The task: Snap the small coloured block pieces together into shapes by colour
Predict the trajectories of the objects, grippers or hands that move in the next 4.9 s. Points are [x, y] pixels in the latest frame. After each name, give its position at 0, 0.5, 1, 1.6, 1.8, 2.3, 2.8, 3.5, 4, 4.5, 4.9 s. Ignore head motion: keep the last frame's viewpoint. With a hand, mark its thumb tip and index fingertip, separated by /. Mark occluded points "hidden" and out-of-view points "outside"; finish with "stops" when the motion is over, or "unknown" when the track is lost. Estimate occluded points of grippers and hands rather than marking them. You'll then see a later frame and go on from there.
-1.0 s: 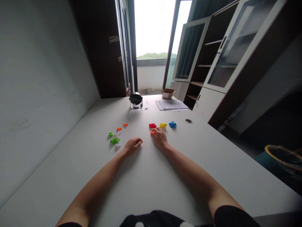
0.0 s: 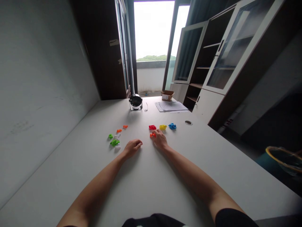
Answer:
orange block piece: [125, 127] [125, 127] [125, 127] [125, 127] [125, 127] [126, 126] [130, 129] [135, 140] [140, 140] stops
left hand: [141, 144]/[143, 145] [141, 144]/[142, 145] [140, 143]/[142, 144] [136, 139]/[137, 139] [133, 135]/[134, 136] [131, 131]/[130, 127] [134, 135]/[135, 134] [136, 142]/[137, 141] [140, 142]/[142, 142] [139, 141]/[141, 146] [138, 140]/[141, 143]
right hand: [152, 135]/[153, 135] [153, 135]/[152, 135] [148, 139]/[147, 140] [143, 147]/[141, 147] [143, 146]/[141, 147] [144, 147]/[142, 148] [143, 147]/[141, 147] [143, 146]/[141, 147] [144, 143]/[142, 139] [143, 143]/[141, 139] [144, 143]/[144, 143]

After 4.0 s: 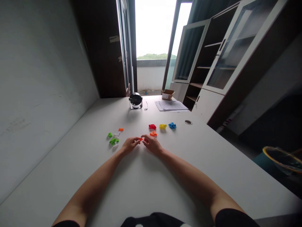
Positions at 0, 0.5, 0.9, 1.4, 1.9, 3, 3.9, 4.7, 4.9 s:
orange block piece: [140, 139] [140, 141] [140, 141] [141, 139] [140, 140] [141, 140] [157, 131] [155, 133] [155, 133]
right hand: [144, 142]/[142, 138] [143, 142]/[141, 138] [144, 142]/[144, 142] [144, 141]/[145, 142] [144, 141]/[142, 136] [144, 142]/[142, 138] [157, 132]/[159, 132] stops

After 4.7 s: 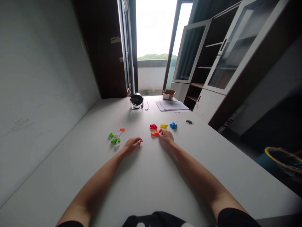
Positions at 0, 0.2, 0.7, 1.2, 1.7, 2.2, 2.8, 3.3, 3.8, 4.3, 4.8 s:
orange block piece: [122, 129] [122, 129] [122, 129] [122, 129] [122, 129] [123, 129] [133, 134] [138, 141] [143, 139] stops
left hand: [140, 141]/[142, 142] [140, 141]/[142, 142] [140, 142]/[142, 143] [140, 142]/[142, 143] [133, 135]/[134, 136] [127, 135]/[127, 132] [133, 138]/[135, 134] [138, 141]/[139, 141] [142, 140]/[141, 140] stops
right hand: [159, 134]/[160, 133] [159, 134]/[159, 134] [160, 135]/[159, 135] [160, 133]/[159, 134] [161, 133]/[160, 133] [149, 140]/[147, 139] [144, 146]/[141, 147] [144, 145]/[142, 147] [145, 142]/[144, 139] stops

